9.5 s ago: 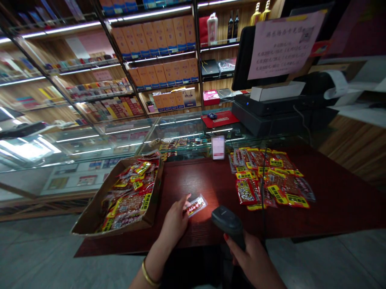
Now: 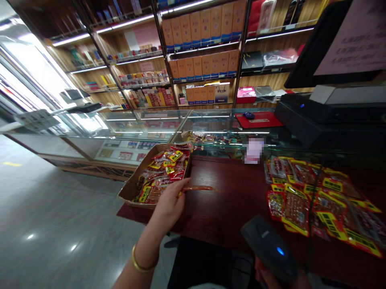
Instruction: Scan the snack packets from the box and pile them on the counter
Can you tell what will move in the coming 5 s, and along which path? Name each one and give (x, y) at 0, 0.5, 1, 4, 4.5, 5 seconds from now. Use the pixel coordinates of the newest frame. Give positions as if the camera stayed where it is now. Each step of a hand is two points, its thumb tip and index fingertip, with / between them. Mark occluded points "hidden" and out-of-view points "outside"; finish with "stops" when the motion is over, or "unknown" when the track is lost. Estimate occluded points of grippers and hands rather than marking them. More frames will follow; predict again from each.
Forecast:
yellow-edged brown snack packet: (198, 189) (225, 202) (228, 202) hidden hidden hidden
left hand: (179, 194)/(189, 181) (222, 219)/(215, 191) (215, 212)/(224, 188) (202, 200)/(210, 193) (211, 206)/(213, 188) (209, 207)/(214, 188)

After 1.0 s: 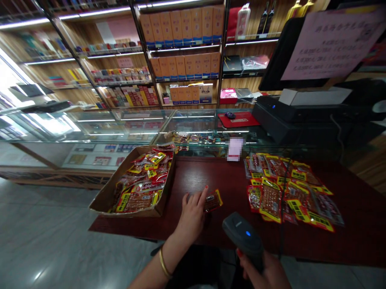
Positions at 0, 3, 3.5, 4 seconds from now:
left hand: (200, 213)/(208, 188) (186, 202)/(195, 194) (196, 207)/(197, 189) (194, 208)/(198, 189)

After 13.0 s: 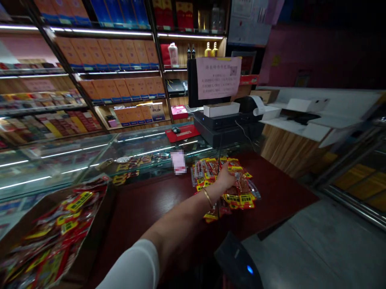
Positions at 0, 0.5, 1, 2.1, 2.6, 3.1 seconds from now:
black handheld barcode scanner: hidden hidden hidden (183, 235) (181, 259) (178, 288)
small red snack packet: hidden hidden hidden (52, 258) (135, 238) (134, 238)
left hand: (239, 180)/(234, 166) (208, 189)/(208, 174) (48, 276)/(48, 261) (47, 265)/(61, 247) (129, 240)/(133, 227) (130, 237)/(134, 229)

